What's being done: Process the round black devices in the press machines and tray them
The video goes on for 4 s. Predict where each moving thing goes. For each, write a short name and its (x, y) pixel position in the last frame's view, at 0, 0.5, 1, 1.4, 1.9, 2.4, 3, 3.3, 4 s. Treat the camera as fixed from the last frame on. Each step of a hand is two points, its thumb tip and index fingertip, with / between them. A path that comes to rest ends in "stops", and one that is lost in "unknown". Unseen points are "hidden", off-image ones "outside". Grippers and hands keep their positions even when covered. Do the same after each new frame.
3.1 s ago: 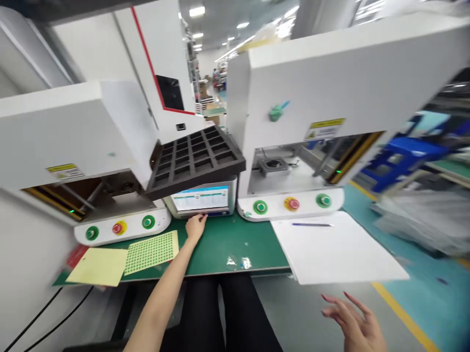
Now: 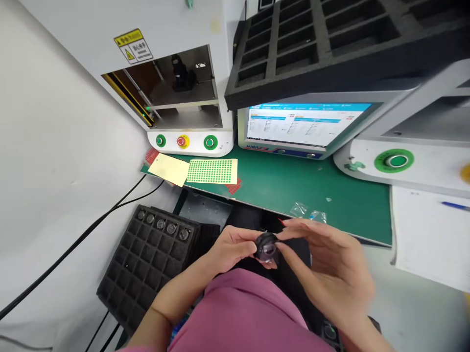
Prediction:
round black watch-like device: (266, 246) (283, 230) (281, 231) (289, 235) (256, 221) (272, 205) (261, 179) (265, 179) (265, 179)
small clear plastic film: hidden hidden hidden (286, 245) (273, 203) (277, 199) stops
small clear plastic film: (317, 216) (317, 216) (317, 216) (317, 216) (317, 216) (317, 216) (317, 216) (321, 210) (358, 234)
left hand: (256, 245)/(276, 248) (283, 240)/(284, 250) (284, 240)/(285, 247) (274, 242)/(277, 251) (254, 213)/(260, 218) (273, 195)/(270, 205) (254, 185)/(260, 173) (269, 194)/(275, 185) (335, 228)/(329, 227)
right hand: (281, 243)/(304, 222) (294, 244)/(318, 231) (281, 245)/(306, 225) (285, 251)/(289, 240) (278, 198)/(281, 185) (299, 195)/(304, 184) (325, 210)/(334, 197) (329, 209)/(333, 195) (360, 234)/(409, 220)

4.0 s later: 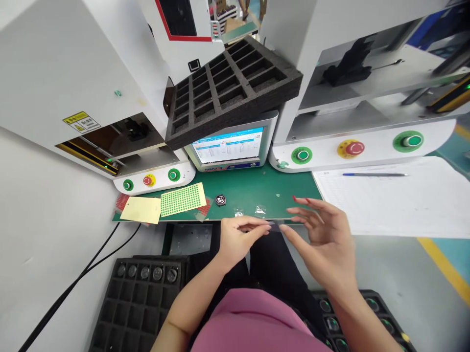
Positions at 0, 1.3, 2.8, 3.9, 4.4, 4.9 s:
round black watch-like device: (220, 200) (220, 200) (230, 247) (251, 244) (359, 348) hidden
small clear plastic film: (274, 226) (282, 212) (289, 211) stops
left hand: (271, 225)/(270, 226) (263, 216)/(263, 224) (231, 258)/(244, 226) (261, 267)/(245, 233) unknown
right hand: (281, 224)/(302, 204) (283, 207)/(296, 196) (265, 240)/(265, 239) (257, 241)/(260, 220) (382, 294)/(367, 245) unknown

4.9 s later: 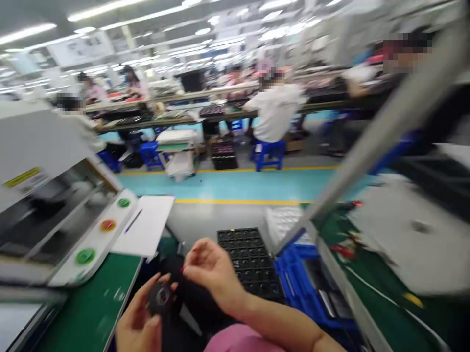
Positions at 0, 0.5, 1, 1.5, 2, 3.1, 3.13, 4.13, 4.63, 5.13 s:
round black watch-like device: (161, 298) (160, 319) (144, 342) outside outside outside outside outside outside outside
left hand: (161, 303)/(154, 276) (188, 329)/(152, 296) (170, 341)/(125, 317) outside/(98, 342) outside outside outside outside outside unknown
right hand: (180, 278)/(194, 257) (160, 310)/(168, 288) (137, 335)/(147, 305) outside/(129, 328) (97, 343)/(101, 340) outside outside outside outside outside

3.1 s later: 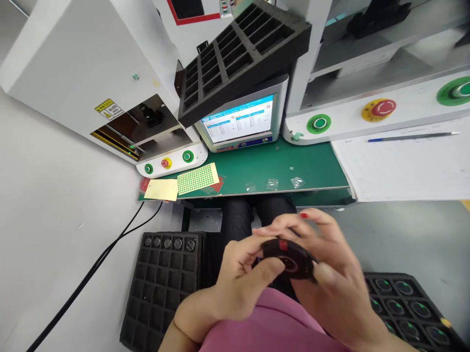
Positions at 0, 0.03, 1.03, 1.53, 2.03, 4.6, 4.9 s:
round black watch-like device: (287, 258) (285, 257) (273, 263) (254, 171) (249, 173) stops
black foam grid tray: (162, 288) (162, 288) (162, 288) (162, 288) (174, 295) (252, 249) (267, 254)
left hand: (290, 259)/(303, 259) (286, 258)/(300, 260) (259, 237)/(275, 264) (204, 260)/(205, 259) outside (205, 253)/(199, 248) (199, 252)/(197, 246)
right hand: (303, 254)/(303, 220) (297, 262)/(308, 221) (263, 282)/(285, 241) (248, 176)/(248, 166) (200, 232)/(200, 224) (247, 262)/(252, 259) (241, 260)/(243, 248)

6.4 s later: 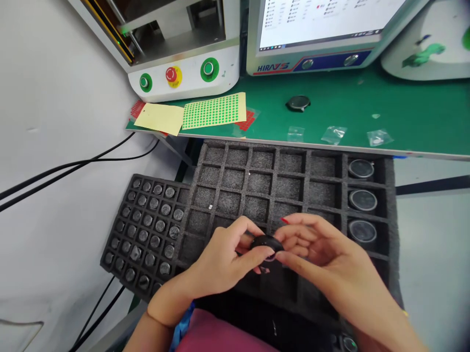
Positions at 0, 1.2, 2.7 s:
round black watch-like device: (267, 246) (283, 270) (281, 260)
left hand: (273, 252)/(263, 243) (298, 317)/(296, 238) (289, 294)/(300, 234)
right hand: (274, 249)/(282, 222) (294, 243)/(295, 244) (291, 262)/(295, 283)

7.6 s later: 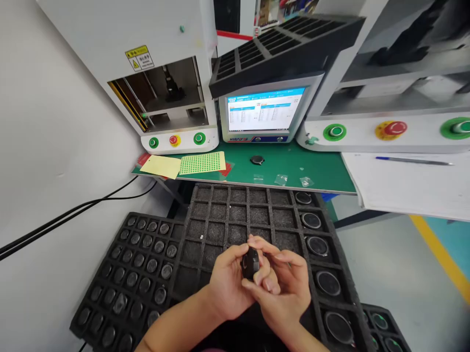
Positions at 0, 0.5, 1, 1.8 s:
round black watch-like device: (250, 264) (255, 254) (273, 226) (262, 236)
left hand: (250, 244)/(260, 267) (251, 235)/(263, 262) (251, 224)/(251, 228) (264, 219)/(265, 228)
right hand: (243, 274)/(276, 260) (251, 269)/(279, 248) (267, 233)/(290, 220) (262, 245)/(272, 220)

